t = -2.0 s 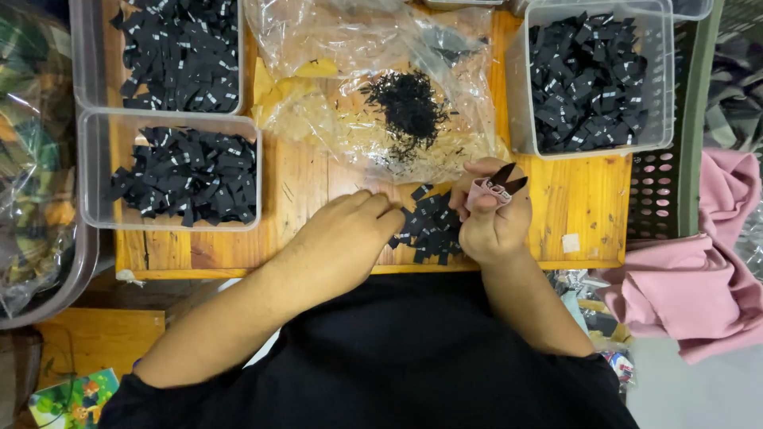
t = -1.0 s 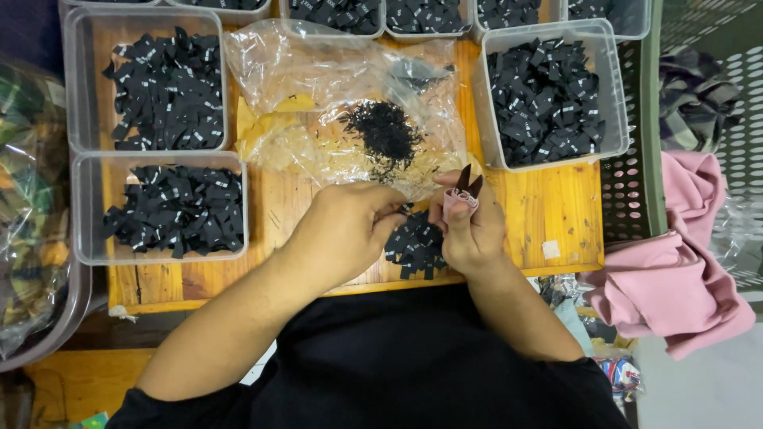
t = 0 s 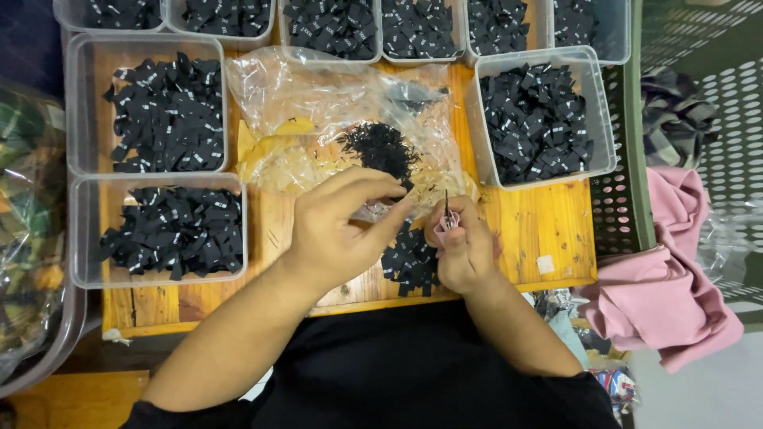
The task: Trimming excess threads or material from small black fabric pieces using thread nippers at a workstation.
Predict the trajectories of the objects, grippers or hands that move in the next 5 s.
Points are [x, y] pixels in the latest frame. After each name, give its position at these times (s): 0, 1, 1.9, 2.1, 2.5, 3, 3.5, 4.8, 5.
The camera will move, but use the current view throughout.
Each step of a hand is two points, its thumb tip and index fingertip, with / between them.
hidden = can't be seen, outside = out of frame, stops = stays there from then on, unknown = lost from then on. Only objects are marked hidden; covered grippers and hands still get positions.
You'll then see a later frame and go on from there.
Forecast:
thread nippers with pink wrapped handle: [448, 220] [432, 218] [422, 222] [422, 222] [422, 221] [434, 218] [434, 217] [422, 217] [422, 217]
left hand: [411, 199]/[406, 196] [383, 185]/[390, 180] [396, 204]/[403, 210] [396, 204]/[404, 210] [396, 204]/[403, 211] [391, 203]/[400, 193] [387, 199]/[394, 190] [396, 202]/[385, 173] [397, 201]/[387, 174]
right hand: [457, 230]/[428, 219] [432, 226]/[417, 231] [421, 222]/[412, 226] [421, 219]/[411, 225] [420, 221]/[413, 225] [436, 219]/[419, 224] [438, 222]/[422, 224] [424, 220]/[417, 229] [425, 219]/[417, 229]

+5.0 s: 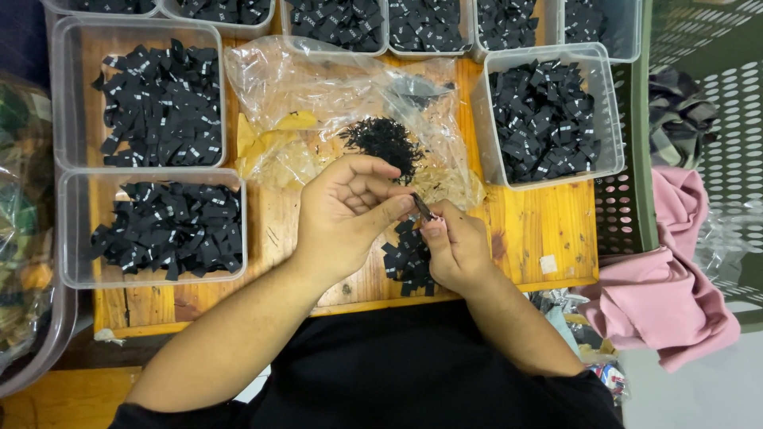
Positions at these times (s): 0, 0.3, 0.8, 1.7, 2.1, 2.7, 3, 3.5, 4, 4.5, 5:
right hand: [433, 218]/[423, 228] [433, 216]/[423, 226] [436, 214]/[425, 226] [433, 212]/[422, 225] [437, 212]/[422, 230] [440, 211]/[422, 231] [436, 212]/[424, 228] [435, 211]/[423, 226] [434, 210]/[421, 225] [436, 210]/[421, 230] [453, 208]/[433, 231]

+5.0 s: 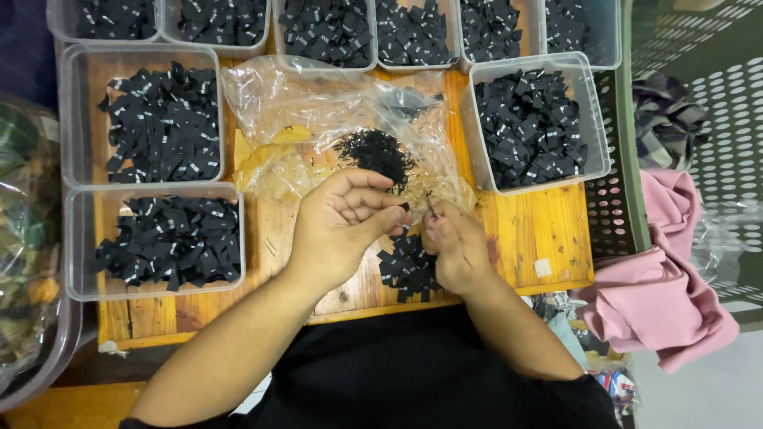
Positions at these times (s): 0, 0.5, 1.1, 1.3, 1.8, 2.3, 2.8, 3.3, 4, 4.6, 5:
thread nippers with pink wrapped handle: [433, 216] [433, 216] [436, 223] [440, 219] [444, 225] [449, 227] [484, 224] [479, 226] [442, 230] [443, 224] [444, 221]
small black fabric label: [403, 207] [379, 198] [311, 214] [294, 208] hidden hidden hidden hidden hidden hidden hidden
left hand: [398, 213]/[390, 185] [363, 200]/[367, 174] [293, 221]/[290, 192] [272, 220]/[269, 190] [159, 192]/[126, 160] [179, 189]/[156, 159] [393, 262]/[403, 248] [391, 254]/[397, 244] [386, 239]/[391, 233] [388, 233]/[397, 225] [394, 227]/[403, 210]
right hand: [444, 216]/[426, 239] [431, 221]/[435, 198] [419, 241]/[420, 193] [413, 221]/[420, 205] [418, 222]/[424, 210] [429, 218]/[426, 213] [466, 217]/[452, 224] [459, 222]/[445, 222] [407, 243]/[408, 225] [410, 232]/[414, 225] [409, 224]/[413, 217]

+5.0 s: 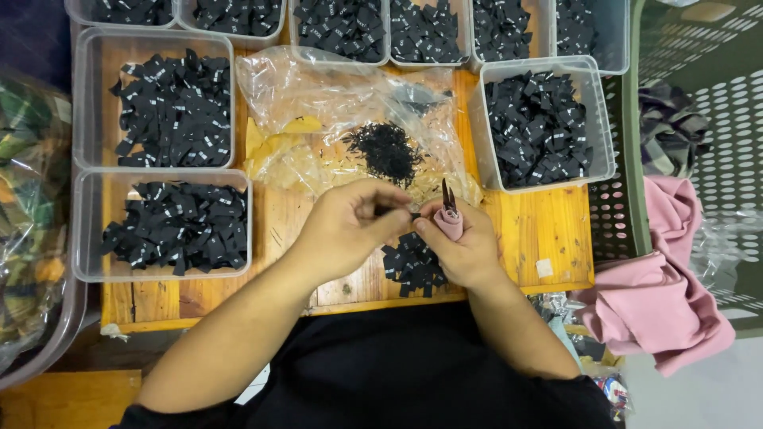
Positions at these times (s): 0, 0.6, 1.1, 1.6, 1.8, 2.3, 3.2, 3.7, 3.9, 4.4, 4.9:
thread nippers with pink wrapped handle: [449, 214] [425, 213] [421, 213] [421, 215] [420, 215] [417, 215] [415, 213] [416, 212] [415, 213] [415, 213] [426, 208]
small black fabric label: [414, 216] [396, 189] [396, 182] [404, 195] stops
left hand: [401, 217]/[410, 201] [390, 195]/[394, 184] [387, 190]/[396, 183] [402, 198]/[402, 189] [402, 200]/[403, 191] [402, 195]/[402, 187] [399, 199]/[398, 190] stops
right hand: [414, 216]/[419, 210] [433, 215]/[417, 225] [426, 211]/[413, 223] [425, 214]/[414, 223] [426, 215]/[414, 223] [424, 213]/[411, 225] [427, 213]/[414, 232] [430, 212]/[414, 233] [429, 212]/[413, 232] [428, 213]/[413, 232] [441, 208]/[420, 231]

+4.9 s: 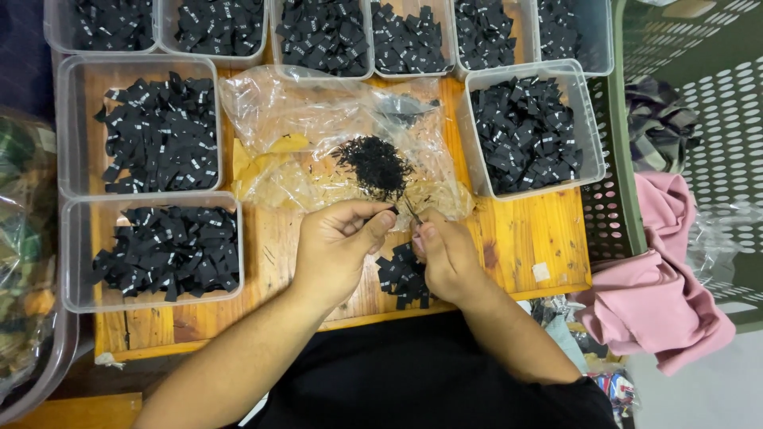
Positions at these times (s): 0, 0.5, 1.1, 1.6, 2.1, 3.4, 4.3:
thread nippers with pink wrapped handle: [418, 222] [437, 225] [443, 225] [445, 226] [431, 233] [446, 226] [446, 225]
small black fabric label: [393, 211] [391, 210] [405, 222] [410, 227] [406, 228] [401, 222] [408, 230]
left hand: [388, 216]/[390, 206] [382, 214]/[390, 203] [404, 226]/[400, 204] [412, 237]/[409, 224] [402, 226]/[405, 219] [397, 218]/[396, 209] [402, 235]/[406, 223]
right hand: [433, 221]/[413, 244] [411, 228]/[418, 216] [409, 226]/[414, 219] [408, 226]/[414, 220] [400, 235]/[403, 228] [411, 229]/[413, 222] [410, 230]/[412, 224]

